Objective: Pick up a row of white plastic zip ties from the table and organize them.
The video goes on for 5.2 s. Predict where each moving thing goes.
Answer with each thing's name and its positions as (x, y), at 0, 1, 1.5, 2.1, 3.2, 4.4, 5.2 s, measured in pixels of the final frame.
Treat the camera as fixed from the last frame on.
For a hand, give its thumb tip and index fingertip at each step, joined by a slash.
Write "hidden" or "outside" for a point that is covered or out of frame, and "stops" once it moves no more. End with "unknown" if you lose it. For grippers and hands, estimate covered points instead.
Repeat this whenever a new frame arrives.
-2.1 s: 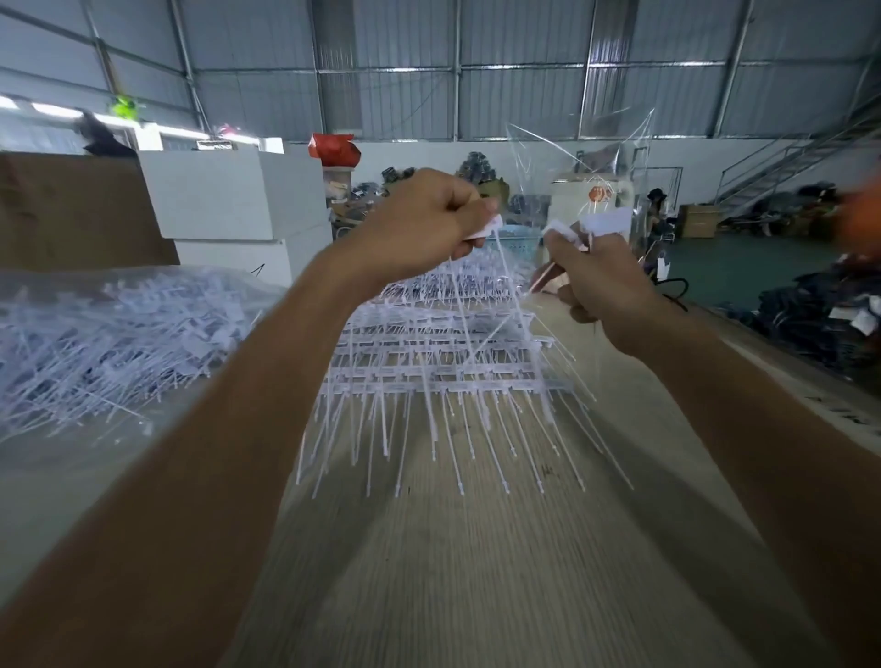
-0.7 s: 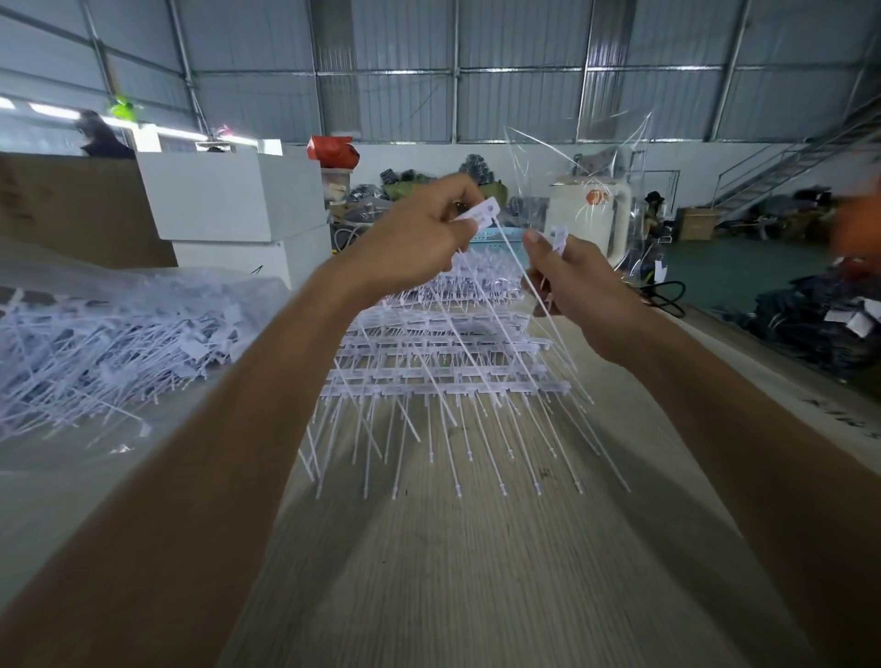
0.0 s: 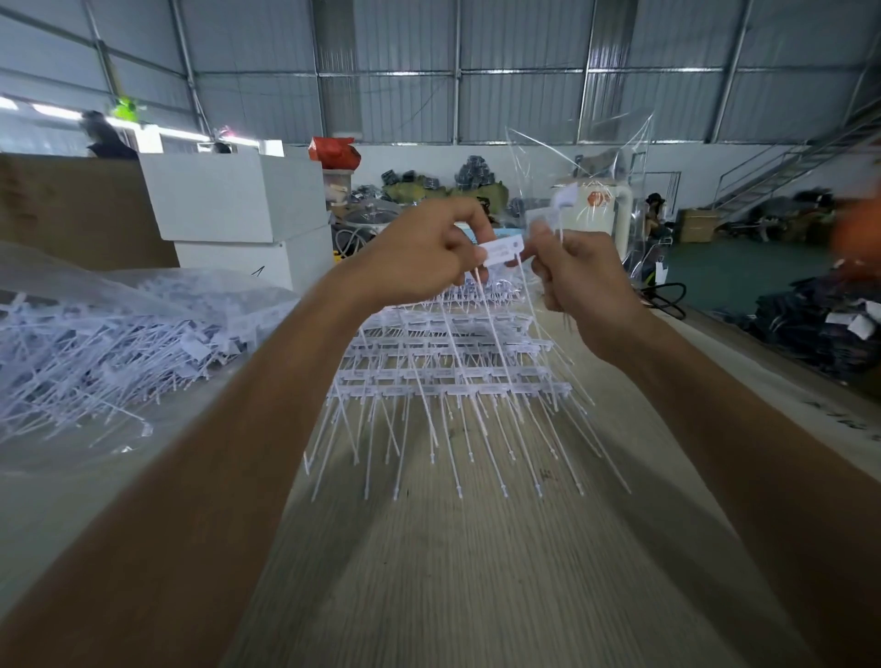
row of white zip ties: (482, 258) (467, 254) (457, 253) (446, 240) (479, 217) (506, 231) (490, 225)
bunch of white zip ties: (553, 220) (533, 218) (501, 223) (503, 216) (532, 206) (598, 205) (557, 180)
left hand: (479, 253)/(485, 251) (478, 221)/(450, 257) (454, 231)/(455, 261) (458, 230)/(474, 255) (482, 222)/(477, 224) (505, 226)/(517, 227) (486, 202)/(468, 234)
right hand: (534, 220)/(514, 260) (499, 246)/(505, 269) (480, 253)/(494, 253) (478, 251)/(491, 242) (512, 212)/(521, 282) (593, 206)/(560, 257) (521, 211)/(528, 238)

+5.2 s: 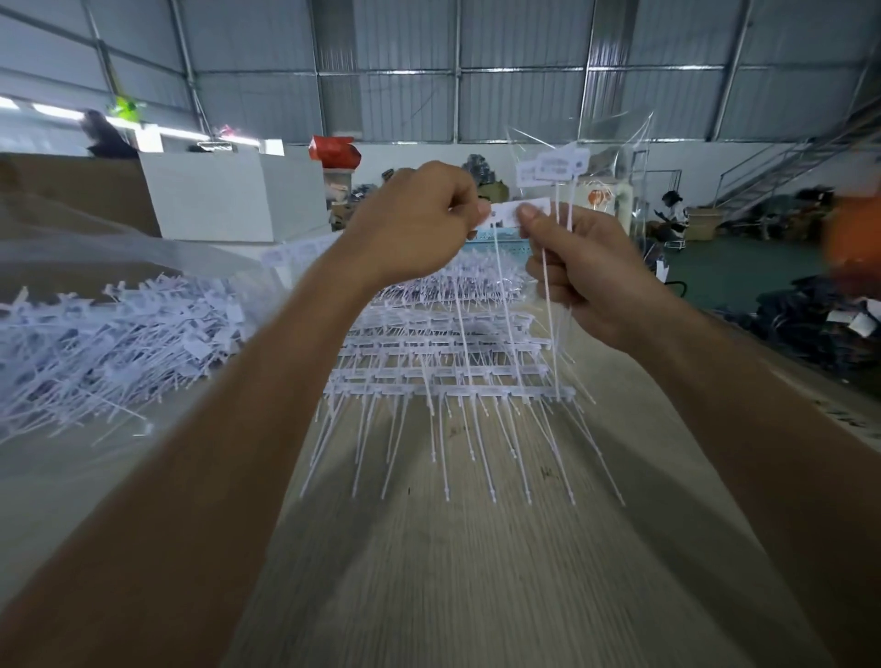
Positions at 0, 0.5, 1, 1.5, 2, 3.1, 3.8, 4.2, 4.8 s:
row of white zip ties: (489, 225) (469, 230) (446, 232) (471, 226) (466, 247) (482, 235) (477, 232) (458, 234) (438, 248)
bunch of white zip ties: (556, 179) (521, 202) (493, 226) (554, 184) (554, 193) (561, 191) (562, 188) (522, 206) (507, 235)
left hand: (485, 202)/(468, 233) (463, 197)/(457, 233) (472, 209)/(457, 231) (481, 198)/(470, 238) (456, 236)/(487, 240) (477, 225)/(493, 225) (478, 204)/(465, 237) (447, 220)/(458, 236) (445, 238)/(458, 251)
right hand: (520, 211)/(527, 237) (499, 226)/(493, 214) (495, 243)/(504, 224) (529, 197)/(512, 220) (547, 215)/(554, 184) (529, 187)/(537, 243) (509, 213)/(527, 241) (488, 233)/(484, 241) (488, 256)/(480, 247)

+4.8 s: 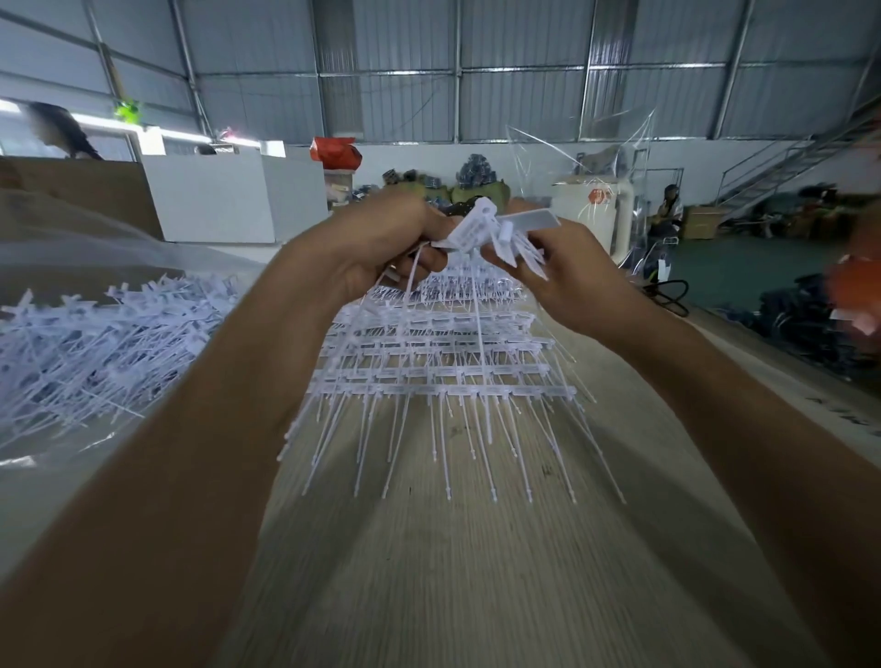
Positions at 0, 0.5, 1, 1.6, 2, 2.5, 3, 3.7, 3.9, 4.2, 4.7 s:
row of white zip ties: (438, 248) (440, 233) (462, 230) (437, 290) (445, 245) (442, 265) (439, 267) (449, 223) (442, 226) (438, 229) (456, 241)
bunch of white zip ties: (507, 234) (520, 208) (537, 192) (523, 252) (563, 216) (535, 225) (551, 206) (576, 171) (574, 170) (570, 170) (544, 188)
left hand: (445, 238)/(458, 251) (458, 217)/(454, 237) (484, 209)/(489, 240) (489, 276)/(463, 306) (458, 221)/(460, 257) (471, 245)/(488, 241) (487, 230)/(469, 242) (478, 198)/(473, 233) (478, 204)/(462, 224) (475, 211)/(472, 222) (473, 213)/(460, 248)
right hand: (488, 255)/(480, 246) (499, 233)/(498, 222) (502, 219)/(485, 256) (530, 277)/(515, 304) (522, 225)/(503, 269) (481, 264)/(488, 279) (496, 229)/(505, 264) (506, 192)/(495, 228) (501, 194)/(496, 229) (498, 197)/(494, 232) (490, 216)/(496, 246)

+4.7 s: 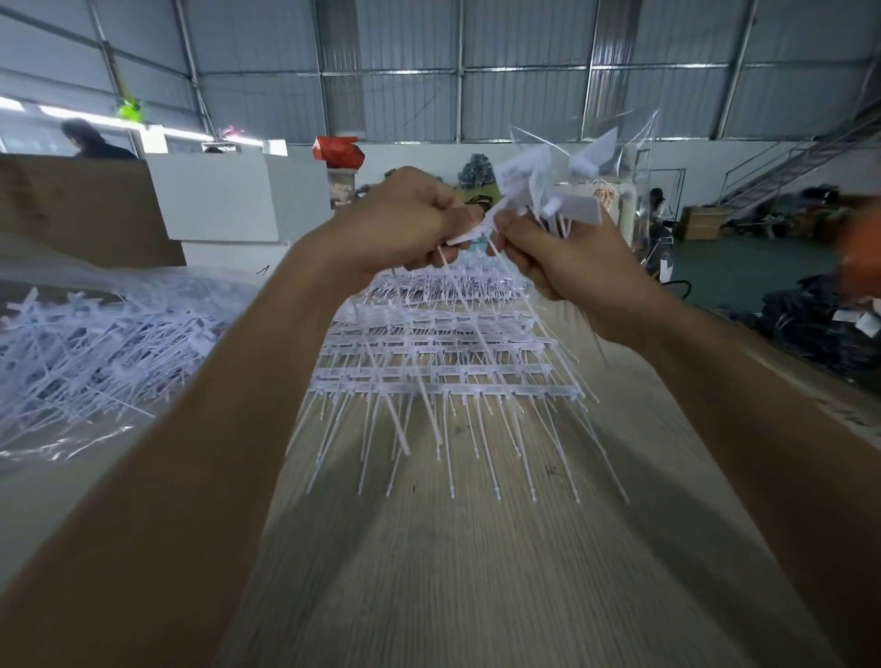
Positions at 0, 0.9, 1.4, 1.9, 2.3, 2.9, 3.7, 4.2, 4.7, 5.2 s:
row of white zip ties: (461, 240) (473, 271) (476, 238) (465, 226) (461, 227) (486, 233) (474, 266) (483, 251) (461, 226) (450, 237)
bunch of white zip ties: (551, 187) (548, 204) (558, 188) (544, 193) (529, 208) (626, 193) (600, 195) (567, 204) (544, 191) (521, 210)
left hand: (478, 212)/(466, 247) (477, 264)/(497, 262) (486, 216)/(471, 238) (471, 213)/(458, 244) (468, 213)/(452, 237) (508, 207)/(490, 251) (468, 260)/(497, 258) (492, 238)/(474, 258) (467, 215)/(462, 236) (443, 234)/(447, 229)
right hand: (496, 216)/(501, 245) (516, 219)/(520, 258) (503, 223)/(516, 246) (491, 212)/(488, 197) (505, 222)/(488, 218) (588, 200)/(573, 218) (529, 219)/(521, 221) (506, 233)/(513, 239) (488, 208)/(490, 190) (503, 226)/(479, 213)

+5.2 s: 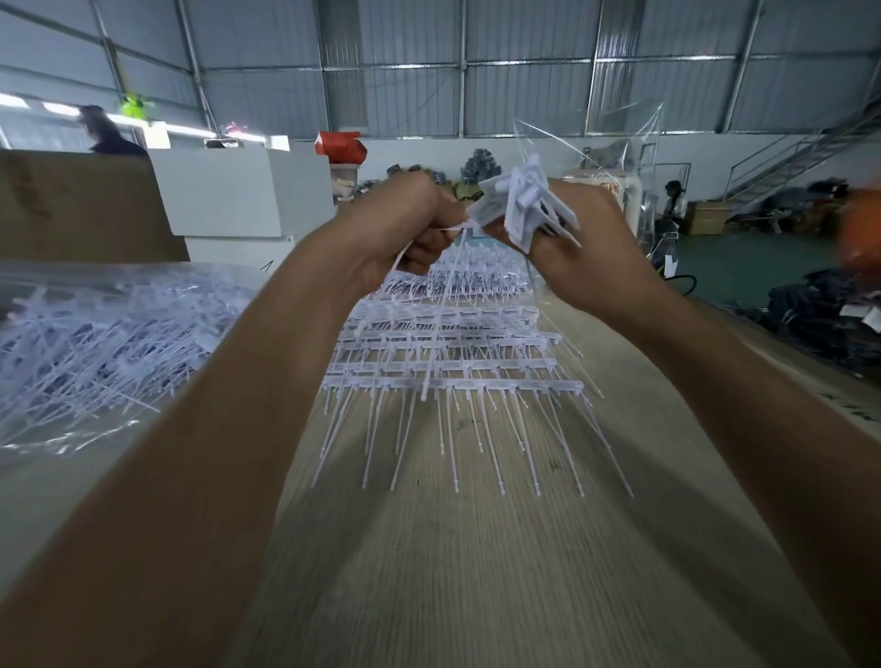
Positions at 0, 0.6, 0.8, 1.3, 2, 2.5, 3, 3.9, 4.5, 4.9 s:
row of white zip ties: (454, 230) (455, 218) (446, 220) (464, 244) (455, 223) (489, 229) (487, 216) (463, 238) (470, 248) (462, 226)
bunch of white zip ties: (526, 202) (540, 196) (544, 185) (511, 225) (519, 227) (580, 176) (589, 173) (532, 220) (540, 219) (558, 196)
left hand: (447, 227)/(451, 223) (474, 208)/(453, 223) (473, 212)/(459, 220) (446, 228)/(442, 252) (454, 202)/(427, 229) (471, 234)/(487, 220) (485, 204)/(483, 204) (480, 217)/(482, 232) (488, 225)/(480, 238) (481, 205)/(473, 219)
right hand: (507, 219)/(483, 206) (496, 208)/(486, 211) (494, 196)/(494, 200) (499, 245)/(515, 277) (528, 247)/(512, 266) (544, 181)/(533, 206) (502, 217)/(523, 215) (492, 242)/(489, 244) (493, 246)/(498, 247) (518, 216)/(514, 241)

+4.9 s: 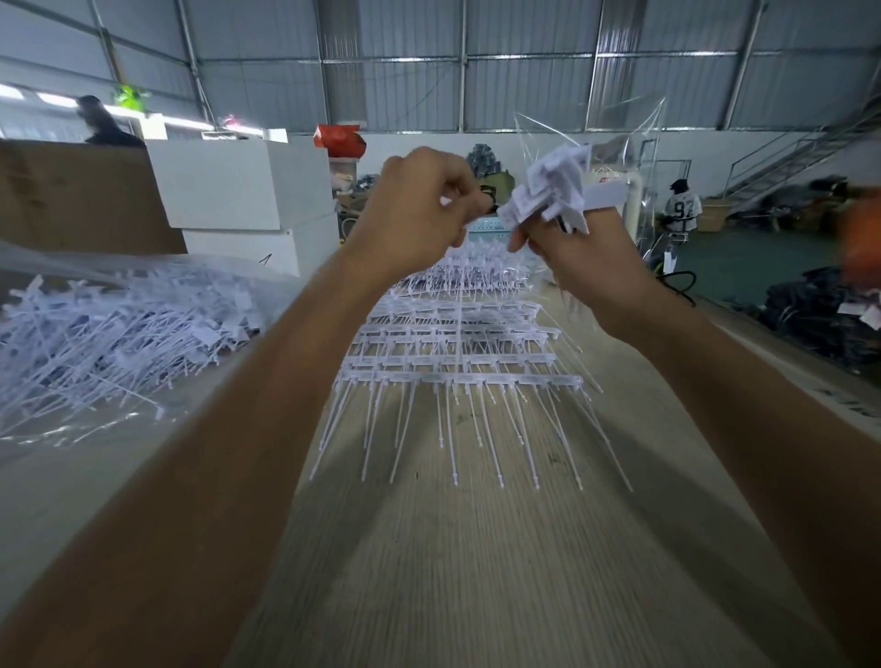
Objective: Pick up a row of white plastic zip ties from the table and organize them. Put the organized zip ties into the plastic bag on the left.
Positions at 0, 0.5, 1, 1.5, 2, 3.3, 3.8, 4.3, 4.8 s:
bunch of white zip ties: (559, 190) (543, 197) (625, 175) (617, 176) (601, 173) (68, 315) hidden hidden hidden
left hand: (481, 198)/(473, 213) (496, 200)/(514, 180) (563, 242)/(545, 251) (582, 262)/(564, 288) (560, 231)/(568, 256) (62, 311)/(75, 325) unknown
right hand: (518, 210)/(514, 235) (492, 220)/(498, 219) (571, 161)/(546, 203) (570, 161)/(527, 211) (553, 158)/(515, 209) (536, 365)/(530, 367) (568, 337)/(559, 340) (577, 361)/(580, 354) (584, 363)/(571, 365)

